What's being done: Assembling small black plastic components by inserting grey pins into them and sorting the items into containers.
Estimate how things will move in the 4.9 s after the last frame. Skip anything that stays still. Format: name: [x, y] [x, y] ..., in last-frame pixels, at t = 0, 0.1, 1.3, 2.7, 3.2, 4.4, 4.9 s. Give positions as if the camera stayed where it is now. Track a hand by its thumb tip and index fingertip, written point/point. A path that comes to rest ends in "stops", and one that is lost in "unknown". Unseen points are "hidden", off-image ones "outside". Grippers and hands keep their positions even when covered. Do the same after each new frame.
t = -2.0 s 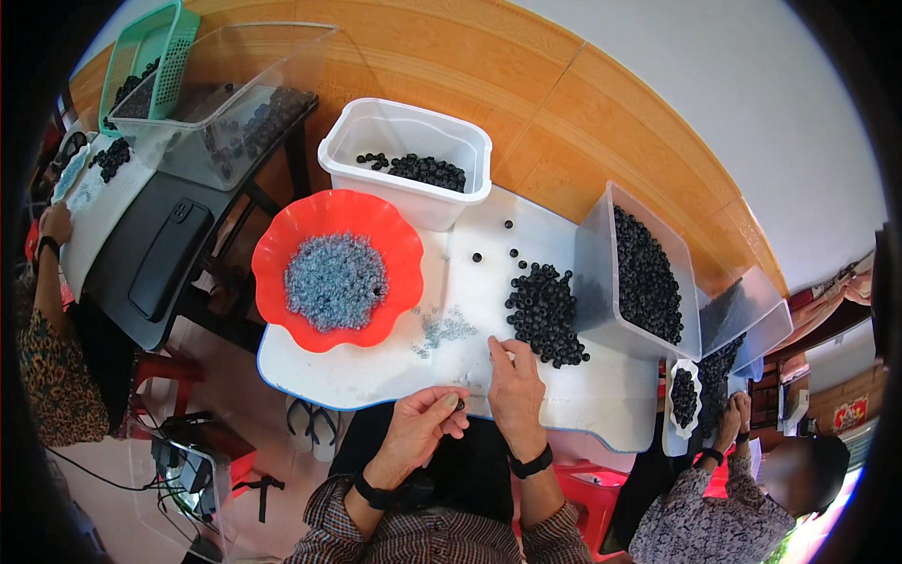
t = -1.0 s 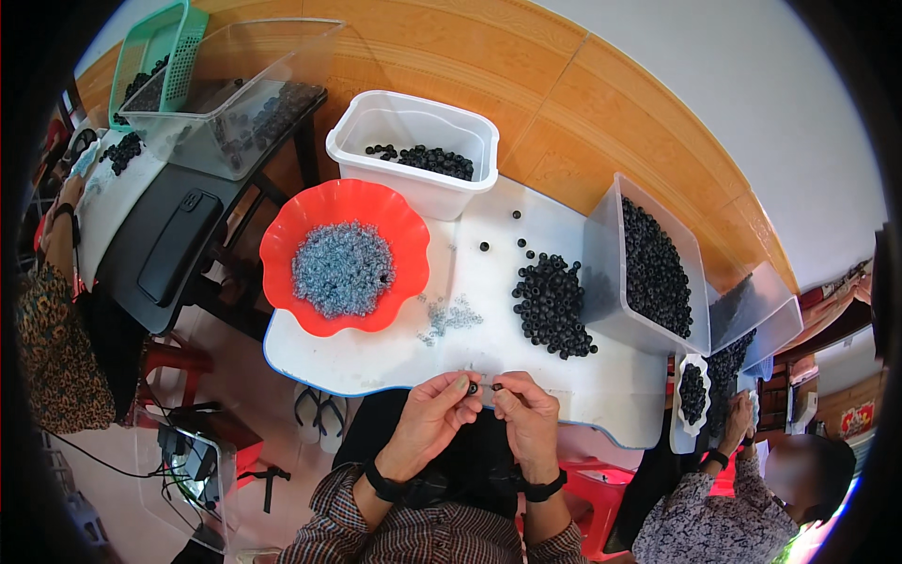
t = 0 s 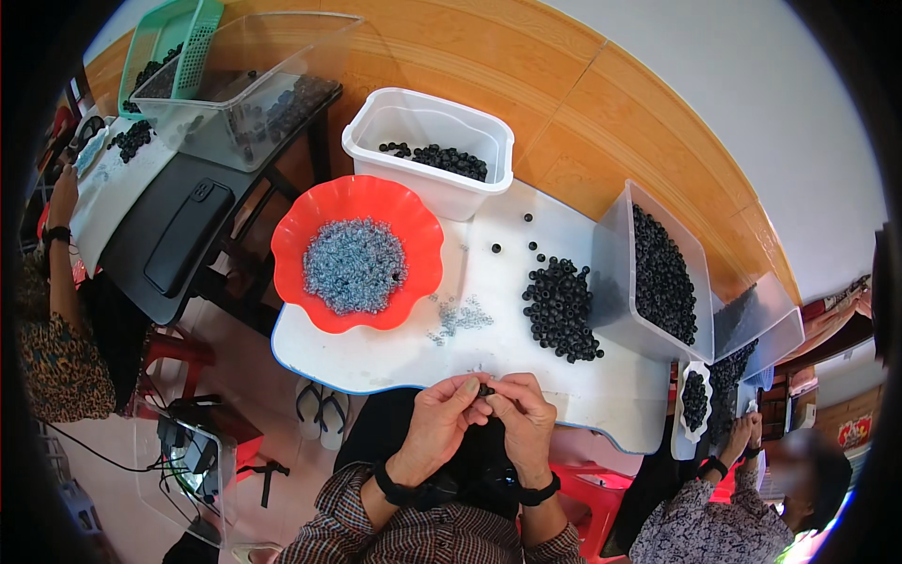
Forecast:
small black plastic shell: [482, 389] [482, 389] [489, 399] hidden [482, 398] [493, 299] hidden
left hand: [469, 383]/[485, 377] [469, 383]/[485, 377] [477, 398]/[486, 384] [486, 401]/[492, 395] [471, 389]/[488, 385] [482, 281]/[499, 287] [467, 158]/[480, 167]
right hand: [490, 399]/[492, 383] [492, 398]/[493, 384] [497, 407]/[500, 393] [497, 416]/[501, 406] [507, 412]/[507, 403] [508, 410]/[508, 402] [516, 413]/[519, 405]

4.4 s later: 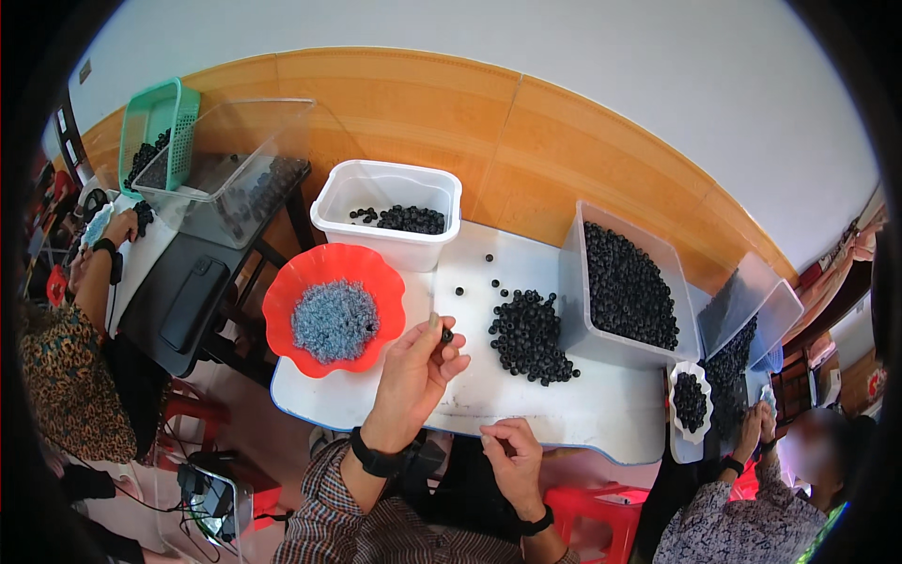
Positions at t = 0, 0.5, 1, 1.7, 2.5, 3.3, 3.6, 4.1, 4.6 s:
left hand: [433, 321]/[450, 324] [416, 215]/[431, 220] [469, 281]/[469, 276] [482, 299]/[487, 278] [484, 281]/[491, 266] [492, 298]/[503, 291] [480, 313]/[494, 300] [481, 321]/[485, 317] [490, 348]/[485, 333]
right hand: [487, 437]/[485, 429] [497, 439]/[498, 431] [493, 435]/[493, 428] [495, 432]/[494, 425] [492, 430]/[492, 422] [490, 431]/[490, 424] [493, 430]/[491, 423] [493, 428]/[494, 421] [507, 406]/[507, 398]

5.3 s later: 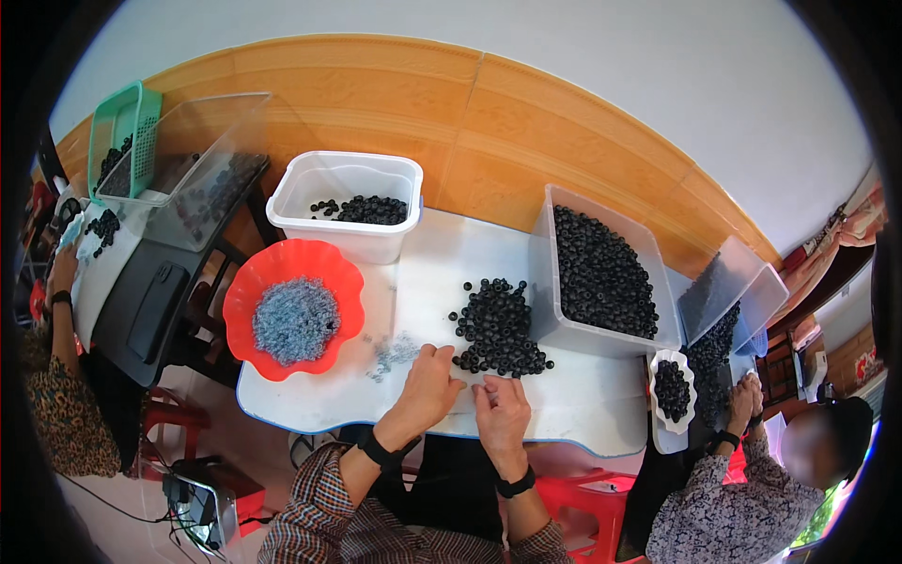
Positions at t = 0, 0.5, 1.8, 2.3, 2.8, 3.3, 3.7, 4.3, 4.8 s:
small black plastic shell: hidden hidden [432, 407] [432, 410] [434, 415] [396, 418] [377, 420] stops
left hand: [456, 381]/[450, 351] [458, 372]/[457, 357] [417, 405]/[437, 396] [416, 408]/[430, 398] [422, 413]/[433, 409] [383, 414]/[399, 408] [364, 417]/[380, 408] unknown
right hand: [479, 387]/[487, 381] [482, 391]/[488, 383] [457, 416]/[457, 407] [442, 418]/[443, 405] [446, 414]/[445, 410] [414, 394]/[413, 386] [388, 385]/[391, 378] [417, 385]/[420, 377] [402, 375]/[399, 368]

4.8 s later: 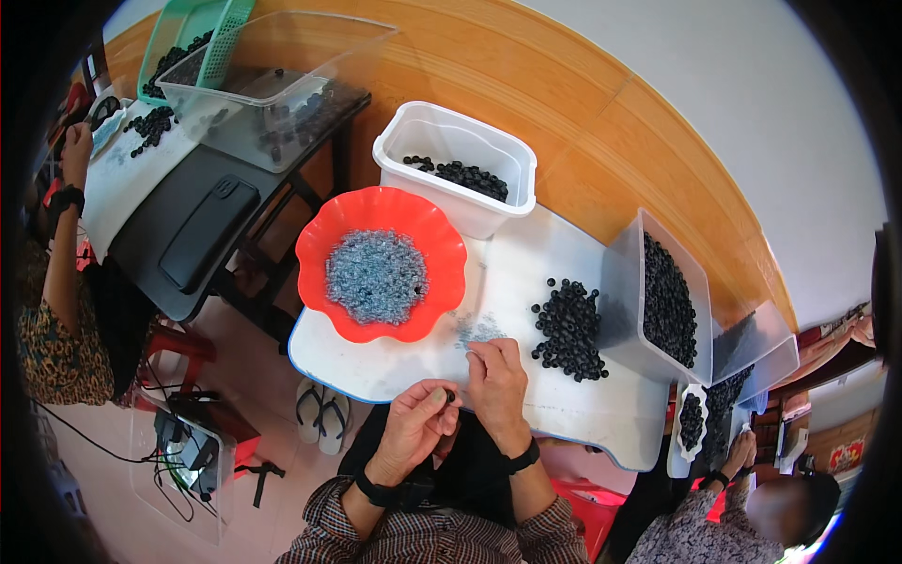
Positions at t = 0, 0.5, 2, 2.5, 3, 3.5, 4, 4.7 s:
small black plastic shell: [450, 396] [450, 396] [454, 395] [475, 394] [481, 399] stops
left hand: [435, 391]/[450, 385] [438, 391]/[454, 384] [441, 390]/[456, 385] [463, 390]/[478, 385] [470, 395]/[485, 389] stops
right hand: [474, 355]/[475, 348] [461, 346]/[462, 337] [492, 350]/[492, 344] [501, 396]/[499, 382] [490, 409]/[491, 397] [491, 412]/[492, 400] [492, 412]/[494, 401] [524, 381]/[526, 369]

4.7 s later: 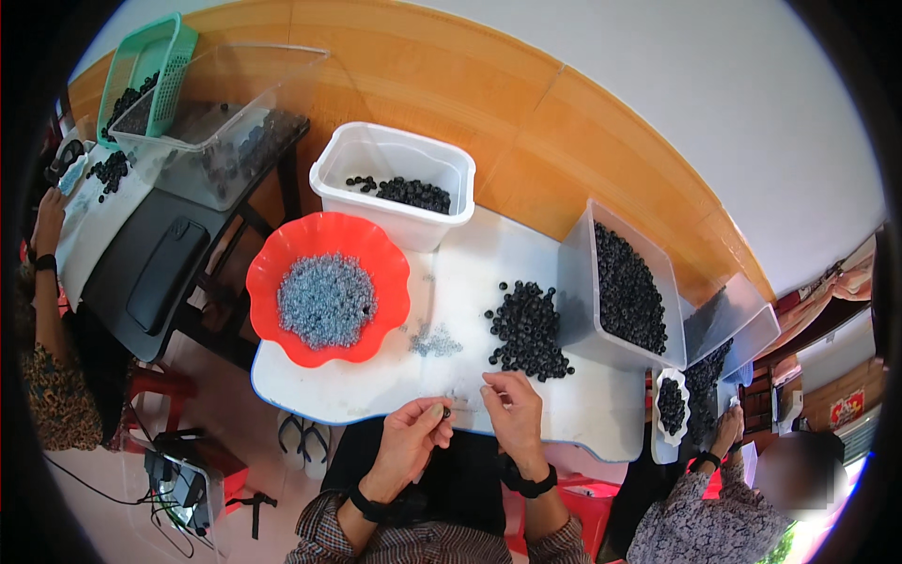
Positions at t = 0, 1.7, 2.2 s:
right hand: [486, 389]/[486, 376] [534, 347]/[524, 326] [531, 349]/[529, 329]

